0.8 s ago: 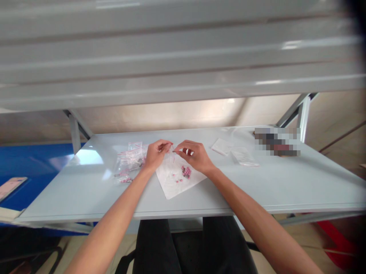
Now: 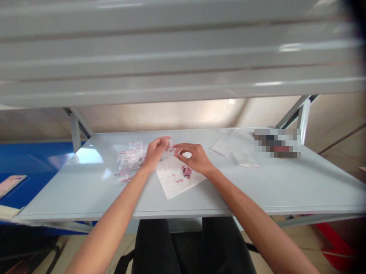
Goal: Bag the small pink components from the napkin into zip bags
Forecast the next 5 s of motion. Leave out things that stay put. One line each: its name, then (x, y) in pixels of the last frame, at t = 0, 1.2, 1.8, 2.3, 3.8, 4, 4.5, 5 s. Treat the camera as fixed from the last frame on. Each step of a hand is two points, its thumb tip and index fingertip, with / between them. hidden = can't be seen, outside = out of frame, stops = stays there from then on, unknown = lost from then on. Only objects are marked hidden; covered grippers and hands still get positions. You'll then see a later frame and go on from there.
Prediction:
small clear zip bag: (168, 148) (166, 146) (164, 149) (166, 149) (173, 158) (173, 157) (170, 154) (171, 154)
left hand: (169, 140)/(171, 139) (169, 143)/(168, 137) (168, 143)/(166, 137) (168, 143)/(168, 139) (178, 152)/(178, 146) (176, 149)/(176, 147) (172, 145)/(169, 143) (174, 147)/(170, 143)
right hand: (176, 155)/(174, 154) (177, 158)/(176, 161) (179, 163)/(178, 163) (180, 169)/(180, 169) (181, 151)/(178, 151) (187, 153)/(185, 153) (188, 168)/(183, 170) (185, 161)/(183, 161)

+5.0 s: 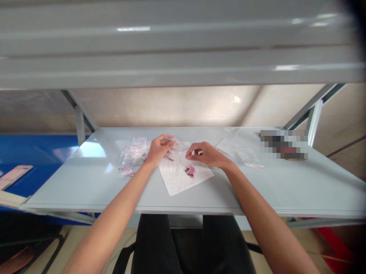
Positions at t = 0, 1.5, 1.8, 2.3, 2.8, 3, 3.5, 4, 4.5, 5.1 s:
small clear zip bag: (175, 151) (173, 148) (176, 152) (176, 152) (183, 147) (183, 148) (176, 154) stops
left hand: (179, 143)/(175, 140) (177, 141)/(175, 136) (182, 147)/(181, 141) (181, 145)/(179, 140) (181, 148)/(179, 146) stops
right hand: (189, 158)/(188, 159) (188, 163)/(187, 164) (187, 147)/(187, 148) (183, 148)/(181, 150) (190, 139)/(191, 143) (190, 140)/(190, 144) (181, 144)/(181, 147) (181, 143)/(182, 147) stops

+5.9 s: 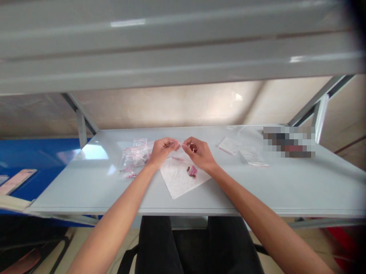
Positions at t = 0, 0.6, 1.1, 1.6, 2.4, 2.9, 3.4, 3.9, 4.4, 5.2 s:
small clear zip bag: (179, 153) (181, 154) (181, 155) (183, 153) (181, 147) (148, 148) (135, 153) hidden hidden hidden
small clear zip bag: (229, 145) (229, 145) (229, 145) (229, 145) (229, 145) (229, 146) (185, 139) (176, 143) (176, 149) (180, 154)
white paper napkin: (185, 173) (185, 173) (185, 173) (185, 173) (185, 173) (185, 173) (185, 173) (187, 163) stops
left hand: (181, 144)/(180, 146) (181, 144)/(179, 147) (182, 146)/(179, 146) (182, 144)/(180, 143) (174, 138)/(174, 141) (145, 137)/(147, 136) (170, 149)/(173, 136) (175, 135)/(172, 129) (177, 142)/(178, 138) (183, 150)/(182, 148)
right hand: (183, 145)/(185, 148) (184, 145)/(184, 149) (183, 146)/(184, 148) (188, 143)/(186, 145) (191, 138)/(192, 142) (222, 142)/(223, 128) (197, 139)/(196, 134) (197, 152)/(188, 152) (192, 159)/(187, 162) (190, 149)/(187, 150)

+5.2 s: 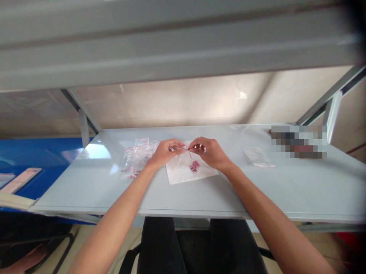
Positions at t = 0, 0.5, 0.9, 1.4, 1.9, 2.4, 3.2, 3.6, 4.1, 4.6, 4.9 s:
small clear zip bag: (182, 155) (182, 148) (179, 145) (178, 149) (181, 152) (175, 149) (184, 154) (181, 149) (182, 148) (184, 151) (181, 147)
left hand: (185, 150)/(184, 148) (183, 146)/(182, 140) (180, 142)/(179, 135) (178, 146)/(179, 138) (182, 146)/(184, 141) (177, 140)/(179, 142) (188, 148)/(190, 146) (183, 142)/(184, 142) (183, 141)/(181, 141) (189, 146)/(187, 144) (180, 139)/(177, 138)
right hand: (192, 149)/(188, 150) (195, 144)/(189, 143) (197, 159)/(194, 159) (193, 158)/(192, 160) (189, 145)/(184, 146) (195, 164)/(192, 164) (192, 148)/(190, 148) (198, 157)/(195, 157) (197, 153)/(194, 155) (192, 148)/(188, 140) (198, 150)/(195, 150)

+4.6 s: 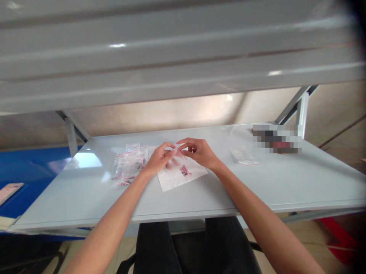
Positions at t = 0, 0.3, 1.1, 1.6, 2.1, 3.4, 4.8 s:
left hand: (178, 151)/(177, 149) (169, 144)/(167, 144) (177, 151)/(175, 148) (169, 143)/(167, 143) (175, 148)/(172, 145) (168, 144)/(168, 148) (173, 149)/(172, 150)
right hand: (181, 152)/(177, 144) (187, 154)/(185, 154) (183, 149)/(181, 149) (187, 175)/(185, 174) (185, 149)/(184, 149) (190, 171)/(191, 170) (173, 149)/(174, 153)

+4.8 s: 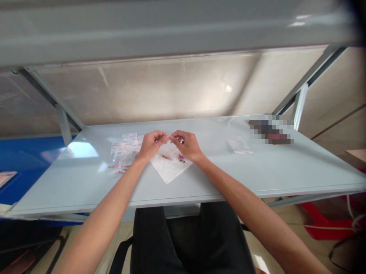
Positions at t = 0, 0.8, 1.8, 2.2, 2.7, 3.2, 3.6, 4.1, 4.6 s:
small clear zip bag: (168, 148) (168, 144) (169, 144) (169, 147) (168, 144) (167, 144) (129, 147) (122, 146) (122, 146)
small clear zip bag: (239, 145) (239, 145) (239, 145) (239, 145) (239, 145) (239, 145) (243, 146) (186, 140) (168, 140)
left hand: (170, 137)/(168, 139) (167, 133)/(165, 138) (168, 134)/(167, 137) (171, 138)/(168, 138) (168, 135)/(168, 141) (165, 131)/(169, 136) (127, 132)/(128, 128) (184, 144)/(186, 132) (168, 134)/(168, 131)
right hand: (169, 137)/(170, 141) (171, 134)/(173, 139) (174, 135)/(176, 140) (170, 138)/(171, 141) (174, 135)/(173, 142) (174, 137)/(174, 129) (246, 152)/(239, 139) (192, 135)/(191, 135) (185, 161)/(185, 162)

